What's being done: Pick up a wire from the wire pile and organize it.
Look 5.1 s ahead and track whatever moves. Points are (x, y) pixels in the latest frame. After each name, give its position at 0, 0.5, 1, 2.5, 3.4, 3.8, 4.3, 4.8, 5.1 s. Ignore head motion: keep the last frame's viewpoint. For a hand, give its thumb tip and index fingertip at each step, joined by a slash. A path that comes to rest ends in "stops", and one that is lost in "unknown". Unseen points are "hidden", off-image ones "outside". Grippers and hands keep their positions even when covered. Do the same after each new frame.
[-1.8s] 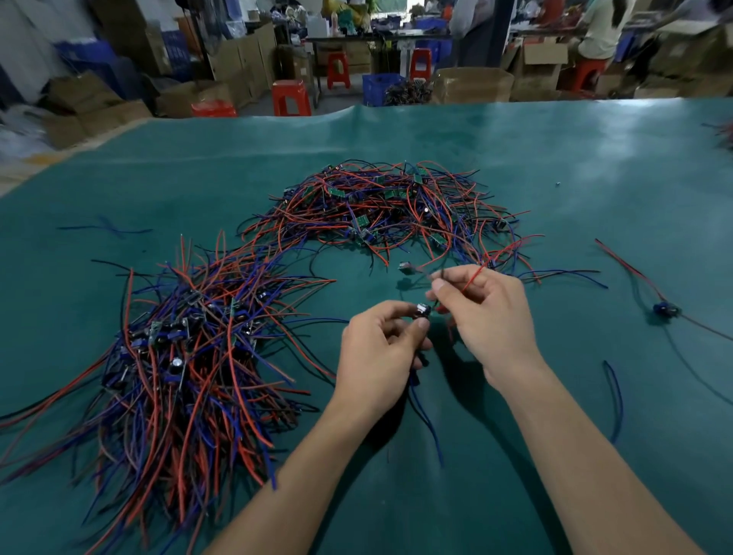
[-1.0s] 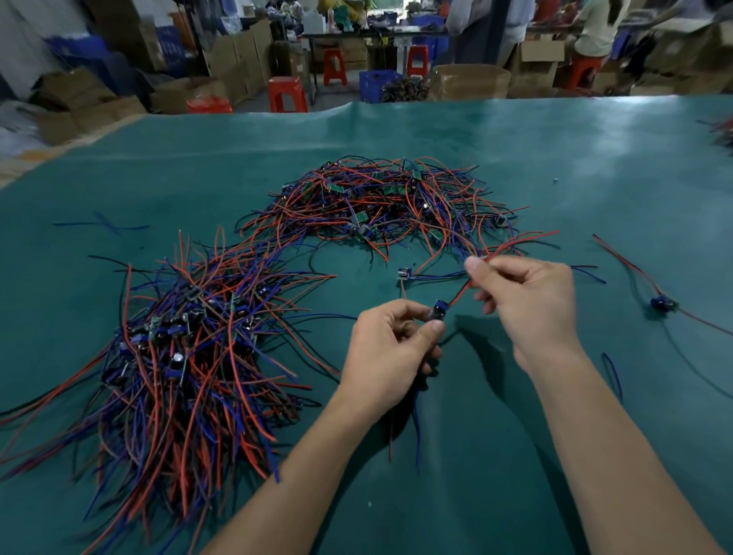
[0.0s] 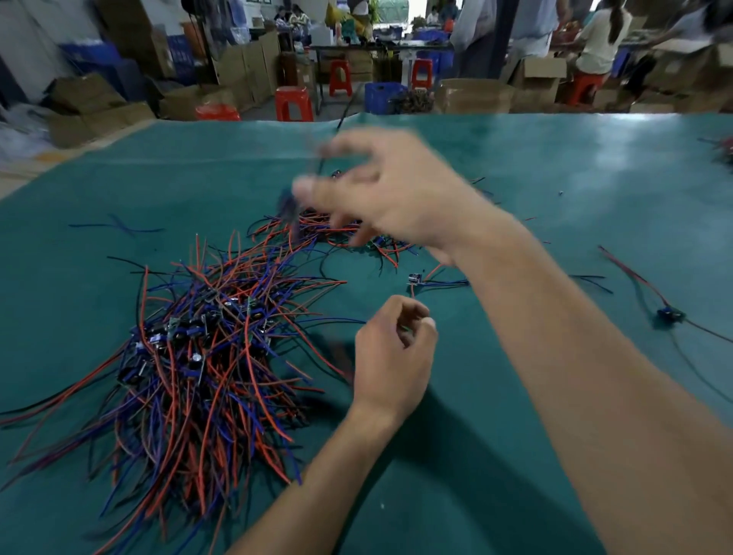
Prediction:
small circuit board with red, black and blue wires: (415, 280) (431, 287) (418, 310) (435, 312) (422, 309) (597, 169) hidden hidden hidden
small circuit board with red, black and blue wires: hidden hidden hidden hidden hidden hidden hidden (498, 267) (432, 306)
left hand: (424, 319)/(430, 320) (407, 300)/(413, 308) (409, 305)/(423, 307) (439, 327)/(444, 303) (419, 315)/(427, 312) (449, 330)/(459, 337) (430, 323)/(442, 326) (431, 316)/(438, 320) (437, 307)/(440, 311)
right hand: (297, 189)/(312, 165) (420, 294)/(426, 289) (419, 322)/(427, 303) (433, 296)/(433, 304) (421, 298)/(426, 311) (577, 164)/(571, 189) (437, 246)/(449, 231) (480, 253)/(485, 265) (445, 283)/(430, 285)

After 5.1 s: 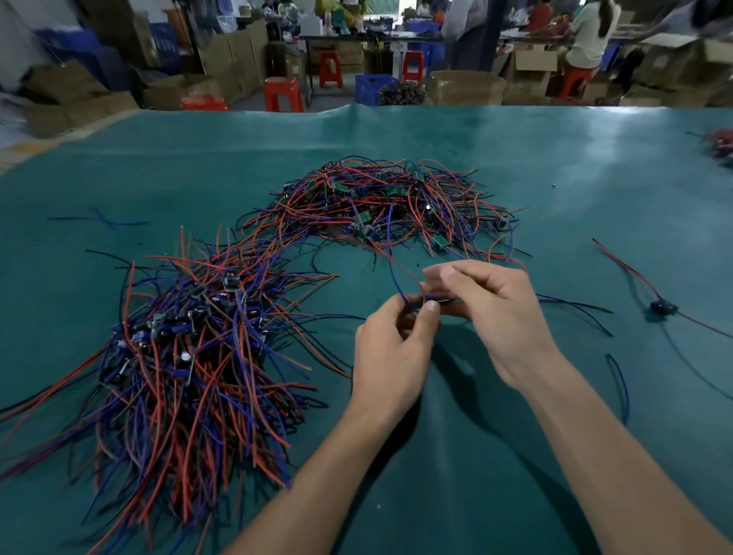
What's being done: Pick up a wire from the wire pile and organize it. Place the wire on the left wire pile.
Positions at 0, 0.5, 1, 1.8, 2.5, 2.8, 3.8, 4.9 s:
small circuit board with red, black and blue wires: (428, 300) (402, 297) (410, 307) (437, 307) (434, 318) (426, 304) hidden hidden
small circuit board with red, black and blue wires: (512, 281) (512, 281) (512, 281) (512, 281) (512, 281) (505, 285) (494, 290) (446, 304)
left hand: (435, 300)/(437, 305) (388, 296)/(410, 304) (395, 297)/(413, 306) (440, 306)/(447, 321) (445, 314)/(452, 328) (422, 311)/(437, 311) (433, 316)/(441, 313) (438, 315)/(454, 348)
right hand: (442, 276)/(427, 278) (445, 303)/(446, 305) (448, 292)/(453, 303) (438, 296)/(424, 299) (556, 252)/(544, 264) (423, 308)/(424, 304) (484, 300)/(506, 296) (482, 259)/(485, 271)

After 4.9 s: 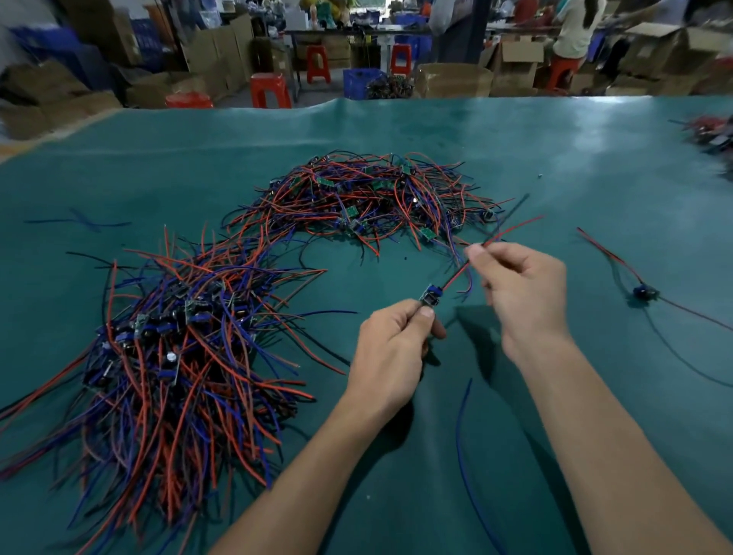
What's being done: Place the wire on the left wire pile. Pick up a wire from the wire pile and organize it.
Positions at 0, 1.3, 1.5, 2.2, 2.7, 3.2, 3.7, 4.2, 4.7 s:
small circuit board with red, black and blue wires: hidden hidden (422, 237) (404, 280) (441, 308) (403, 278) (167, 258) hidden hidden
small circuit board with red, black and blue wires: hidden hidden hidden hidden hidden hidden hidden (361, 231) (407, 283)
left hand: (424, 307)/(439, 339) (421, 302)/(425, 316) (421, 300)/(420, 300) (410, 281)/(416, 309) (434, 321)/(439, 331) (401, 297)/(407, 312) (418, 315)/(424, 330) (410, 313)/(418, 302) (406, 289)/(413, 275)
right hand: (467, 250)/(470, 261) (410, 232)/(409, 213) (430, 246)/(429, 237) (408, 273)/(404, 275) (458, 243)/(454, 257) (390, 286)/(399, 299) (214, 206)/(252, 245) (362, 235)/(368, 227) (404, 263)/(391, 276)

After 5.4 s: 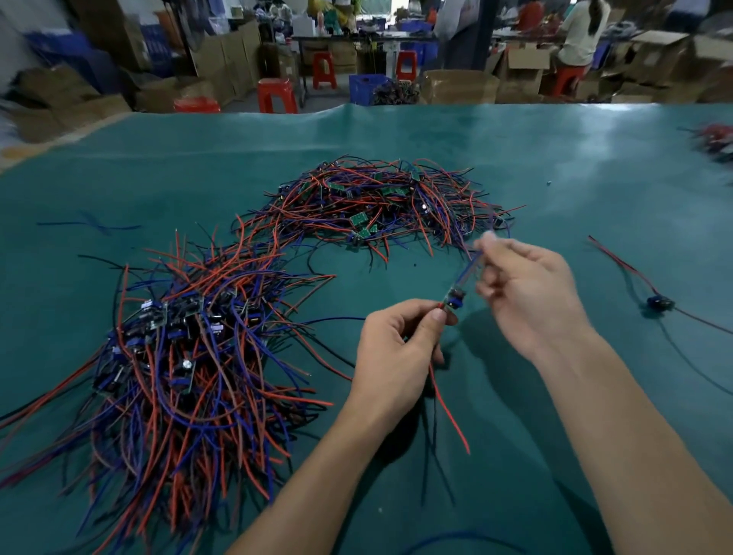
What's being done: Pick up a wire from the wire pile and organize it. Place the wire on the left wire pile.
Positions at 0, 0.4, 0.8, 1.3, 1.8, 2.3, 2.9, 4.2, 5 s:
small circuit board with red, black and blue wires: (455, 298) (416, 281) (510, 211) hidden hidden hidden hidden hidden hidden
small circuit board with red, black and blue wires: hidden hidden hidden hidden (386, 224) (418, 283) (423, 301) (407, 295) (538, 154)
left hand: (435, 310)/(452, 320) (403, 298)/(423, 302) (435, 317)/(453, 327) (423, 322)/(435, 325) (417, 311)/(417, 296) (417, 295)/(433, 304) (418, 311)/(427, 312) (407, 299)/(427, 304) (447, 324)/(454, 340)
right hand: (479, 237)/(478, 249) (479, 249)/(461, 271) (500, 203)/(491, 211) (310, 208)/(313, 201) (372, 230)/(382, 221) (403, 289)/(420, 283) (413, 286)/(415, 286) (402, 283)/(400, 282) (538, 129)/(539, 146)

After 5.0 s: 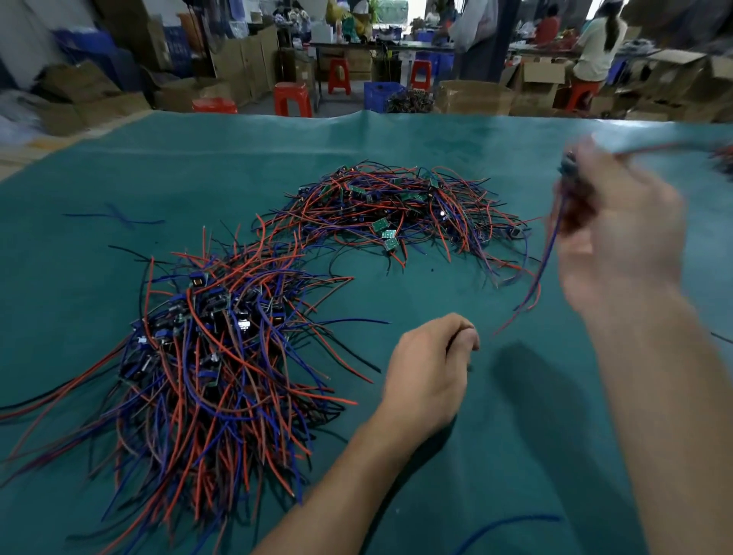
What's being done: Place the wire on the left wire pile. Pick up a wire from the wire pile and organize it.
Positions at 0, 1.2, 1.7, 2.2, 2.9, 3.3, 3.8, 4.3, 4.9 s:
small circuit board with red, black and blue wires: hidden (456, 272) (427, 301) (433, 304) (452, 311) (435, 291) (321, 108) (128, 426) (128, 426)
small circuit board with red, black and blue wires: hidden hidden hidden hidden hidden hidden hidden (388, 242) (445, 281)
left hand: (466, 331)/(473, 347) (419, 292)/(448, 313) (430, 303)/(441, 312) (439, 319)/(451, 308) (444, 322)/(461, 326) (436, 308)/(454, 320) (457, 332)/(468, 352) (442, 329)/(460, 327) (428, 291)/(454, 317)
right hand: (570, 143)/(571, 159) (462, 306)/(448, 268) (441, 305)/(431, 291) (444, 294)/(439, 279) (597, 253)/(606, 261) (428, 298)/(431, 299) (302, 123)/(315, 155) (385, 254)/(387, 249) (450, 286)/(451, 270)

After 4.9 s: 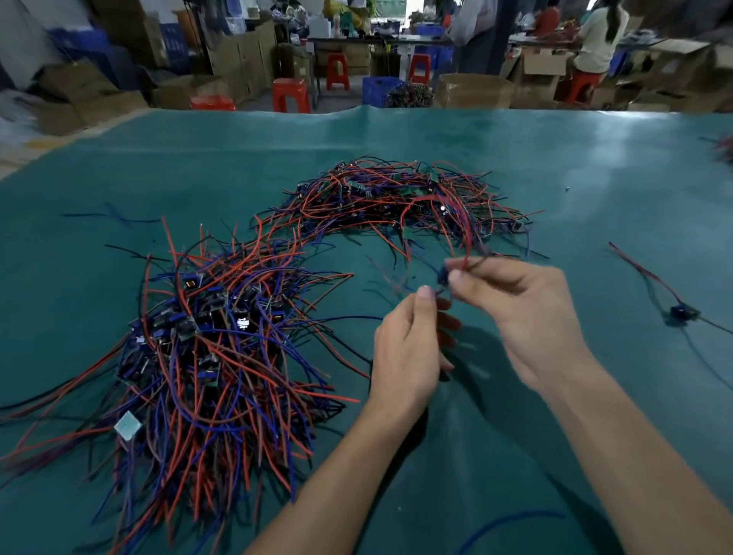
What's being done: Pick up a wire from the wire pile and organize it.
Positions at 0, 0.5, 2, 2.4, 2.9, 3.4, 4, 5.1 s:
small circuit board with red, black and blue wires: (446, 276) (440, 303) (403, 87) hidden hidden hidden hidden hidden
small circuit board with red, black and blue wires: hidden (409, 233) hidden (402, 236) (477, 245) (437, 290) (474, 306) (380, 82)
left hand: (429, 286)/(455, 312) (450, 305)/(452, 308) (458, 316)/(474, 328) (444, 320)/(458, 314) (424, 286)/(431, 304) (445, 306)/(456, 308) (464, 325)/(476, 338) (453, 329)/(470, 348)
right hand: (450, 281)/(451, 265) (443, 294)/(441, 294) (394, 65)/(386, 112) (389, 246)/(395, 237) (476, 242)/(479, 231) (442, 290)/(425, 272) (506, 249)/(513, 258) (353, 93)/(352, 139)

